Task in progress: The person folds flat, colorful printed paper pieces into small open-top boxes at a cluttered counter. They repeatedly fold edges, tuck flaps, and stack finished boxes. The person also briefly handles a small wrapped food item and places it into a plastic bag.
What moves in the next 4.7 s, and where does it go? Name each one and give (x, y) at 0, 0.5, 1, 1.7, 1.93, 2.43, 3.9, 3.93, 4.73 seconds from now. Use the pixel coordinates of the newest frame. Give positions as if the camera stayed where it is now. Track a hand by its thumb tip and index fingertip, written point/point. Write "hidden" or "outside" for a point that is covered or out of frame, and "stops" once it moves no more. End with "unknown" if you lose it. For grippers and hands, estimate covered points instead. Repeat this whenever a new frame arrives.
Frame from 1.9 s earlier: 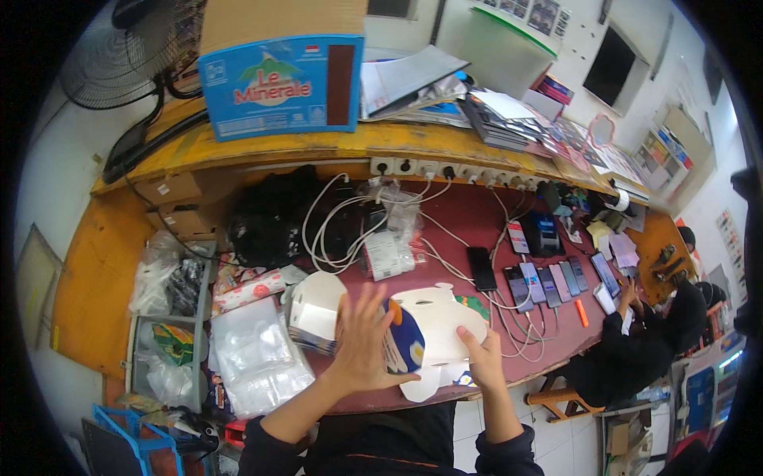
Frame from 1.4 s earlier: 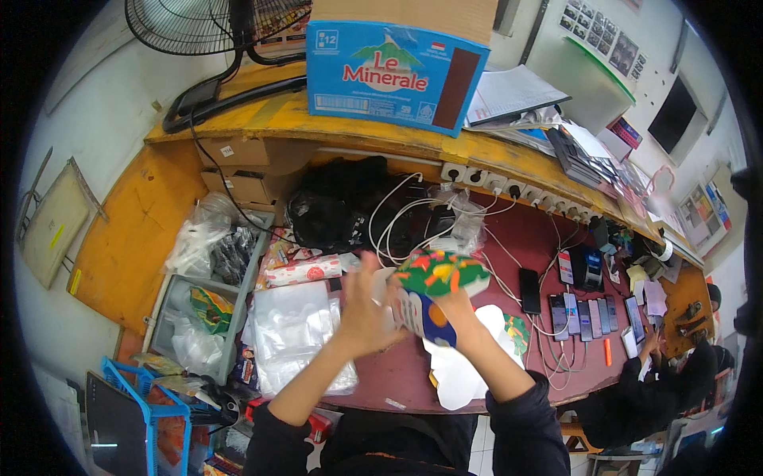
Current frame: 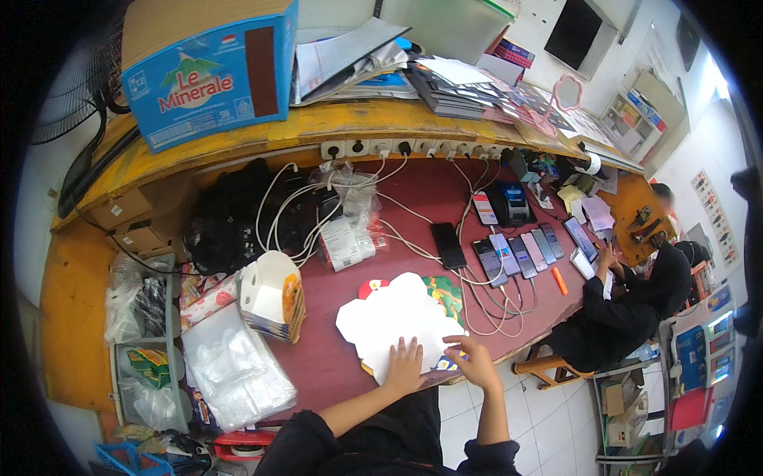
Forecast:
colorful printed paper box: (396, 326) (391, 323) (415, 326) (395, 318) (389, 322) (398, 348) (385, 348) (386, 345) (376, 330)
left hand: (427, 374)/(422, 348) (404, 347)/(401, 344) (409, 343)/(408, 333) (370, 327)/(385, 318) (369, 342)/(382, 329) (368, 386)/(395, 361) (386, 364)/(388, 341) (384, 369)/(388, 348) (362, 337)/(369, 327)
right hand: (447, 353)/(447, 342) (426, 337)/(431, 322) (408, 342)/(417, 311) (425, 340)/(434, 349) (413, 344)/(421, 345) (409, 348)/(424, 298) (403, 359)/(401, 349) (404, 352)/(403, 336) (401, 343)/(409, 352)

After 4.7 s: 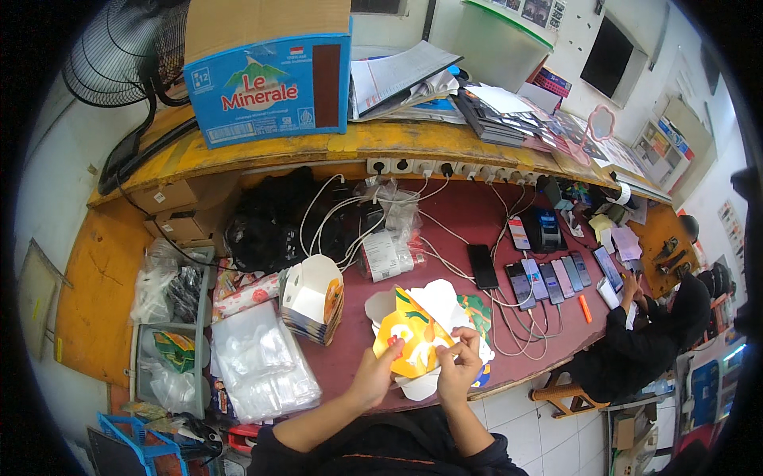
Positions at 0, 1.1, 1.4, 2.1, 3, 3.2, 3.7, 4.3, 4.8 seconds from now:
colorful printed paper box: (412, 338) (403, 377) (399, 368) (405, 326) (335, 286) (331, 284) (313, 285) stops
colorful printed paper box: (436, 305) (436, 305) (436, 305) (436, 305) (436, 305) (436, 305) (436, 305) (473, 317) (425, 326)
left hand: (398, 343)/(404, 335) (388, 373)/(403, 358) (387, 365)/(401, 343) (389, 357)/(386, 319) (296, 283)/(303, 270) (293, 280)/(297, 273) (444, 371)/(441, 344) (435, 338)/(433, 335) (400, 317)/(419, 322)
right hand: (435, 352)/(441, 361) (437, 368)/(424, 364) (439, 374)/(424, 360) (437, 313)/(437, 304) (323, 313)/(324, 306) (314, 311)/(318, 305) (452, 325)/(451, 311) (451, 350)/(464, 321) (440, 365)/(441, 361)

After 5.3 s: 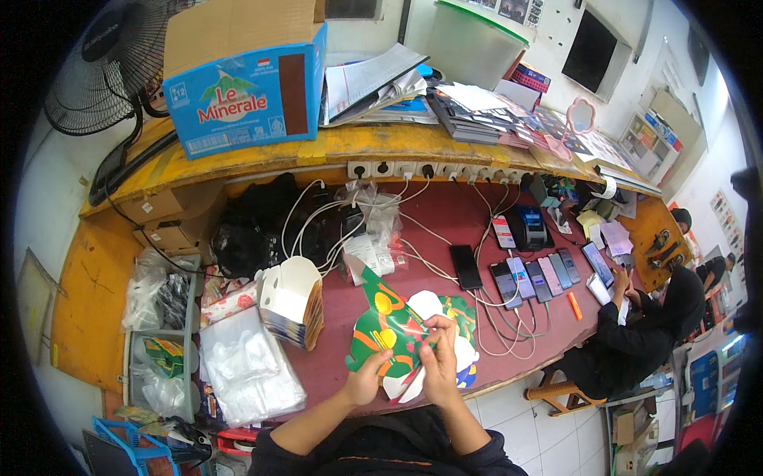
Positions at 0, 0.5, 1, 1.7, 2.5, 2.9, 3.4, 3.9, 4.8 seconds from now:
colorful printed paper box: (391, 330) (403, 360) (397, 388) (388, 351) (378, 354) (388, 344) (396, 335) (387, 338) (395, 382)
left hand: (387, 357)/(398, 339) (380, 388)/(400, 372) (371, 382)/(396, 370) (368, 378)/(404, 353) (331, 336)/(381, 330) (370, 337)/(385, 337) (382, 356)/(391, 339) (382, 368)/(398, 340) (375, 375)/(394, 359)
right hand: (417, 348)/(426, 346) (420, 349)/(433, 309) (433, 376)/(419, 375) (411, 378)/(409, 362) (416, 383)/(412, 377) (405, 375)/(413, 369) (424, 359)/(431, 365) (418, 363)/(427, 362) (431, 369)/(413, 366)

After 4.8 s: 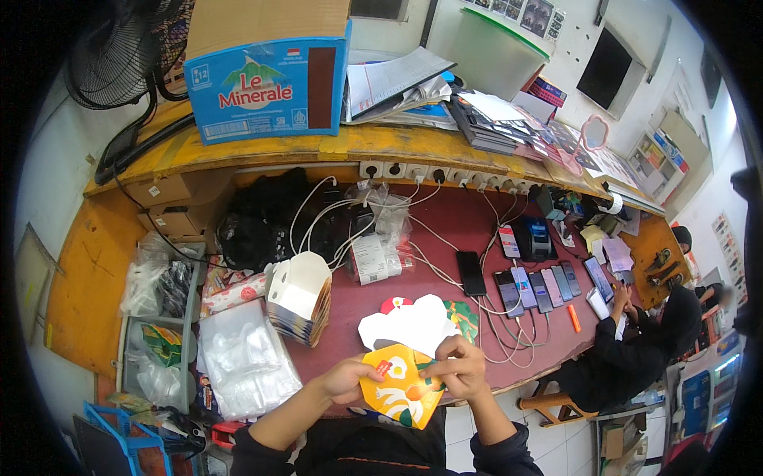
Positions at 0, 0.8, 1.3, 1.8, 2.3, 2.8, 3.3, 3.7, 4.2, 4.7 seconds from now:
colorful printed paper box: (401, 383) (406, 325) (350, 305) (317, 270) (310, 285) stops
colorful printed paper box: (410, 327) (410, 327) (410, 327) (410, 327) (410, 327) (410, 327) (440, 322) (415, 308) (426, 347) (416, 333)
left hand: (382, 375)/(401, 360) (411, 376)/(415, 350) (332, 334)/(352, 341) (285, 280)/(281, 252) (268, 271)/(277, 264) (427, 391)/(424, 364) (409, 341)/(408, 338) (413, 351)/(418, 341) (422, 349)/(428, 338) (398, 327)/(411, 323)
right hand: (439, 371)/(423, 368) (428, 333)/(427, 325) (373, 313)/(359, 299) (311, 296)/(295, 273) (304, 314)/(298, 305) (443, 351)/(443, 338) (440, 351)/(455, 324) (459, 338)/(475, 324) (428, 351)/(440, 328) (426, 365)/(436, 369)

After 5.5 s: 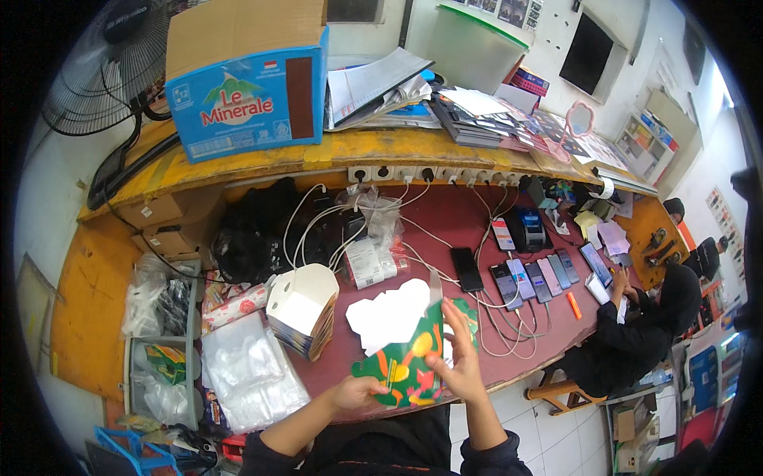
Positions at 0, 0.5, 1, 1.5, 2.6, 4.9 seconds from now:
colorful printed paper box: (408, 359) (395, 384) (404, 365) (426, 371) (392, 353) (344, 280)
left hand: (380, 386)/(404, 365) (377, 373)/(399, 362) (398, 372)/(407, 356) (413, 399)/(422, 375) (386, 377)/(404, 355) (309, 307)/(289, 270)
right hand: (421, 356)/(441, 308) (436, 372)/(420, 369) (441, 373)/(434, 346) (441, 376)/(444, 352) (432, 372)/(433, 367) (318, 303)/(299, 291)

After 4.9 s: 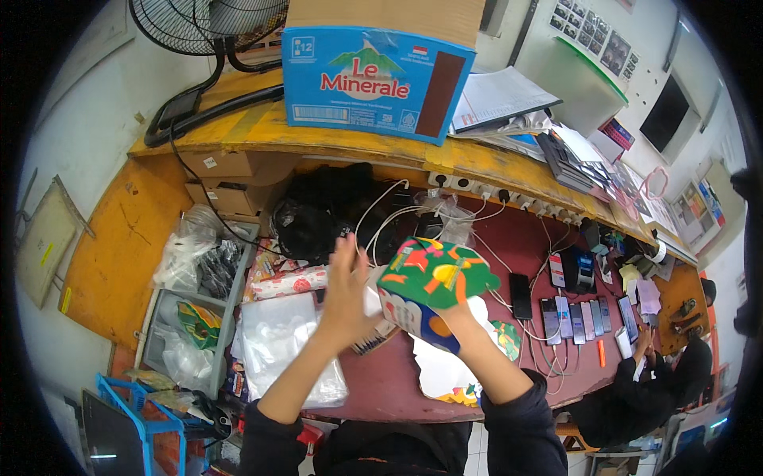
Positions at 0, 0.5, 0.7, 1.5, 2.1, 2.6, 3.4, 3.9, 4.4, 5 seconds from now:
colorful printed paper box: (434, 289) (391, 293) (383, 289) stops
colorful printed paper box: (444, 369) (444, 369) (444, 369) (511, 349) (482, 374) (477, 376) (510, 365) (503, 361) (479, 347) (471, 385)
left hand: (390, 308)/(382, 268) (353, 282)/(360, 271) (344, 285)/(339, 273) (466, 366)/(464, 360) (450, 351)/(441, 337) (451, 376)/(448, 356) (465, 328)/(476, 342) (473, 351)/(480, 354) (445, 375)/(470, 359) (430, 395)/(446, 383)
right hand: (405, 307)/(390, 292) (369, 313)/(367, 301) (371, 313)/(367, 294) (502, 370)/(521, 349) (475, 360)/(490, 346) (461, 378)/(482, 360) (507, 390)/(507, 386) (496, 395)/(504, 395) (495, 383)/(498, 371) (489, 372)/(492, 349)

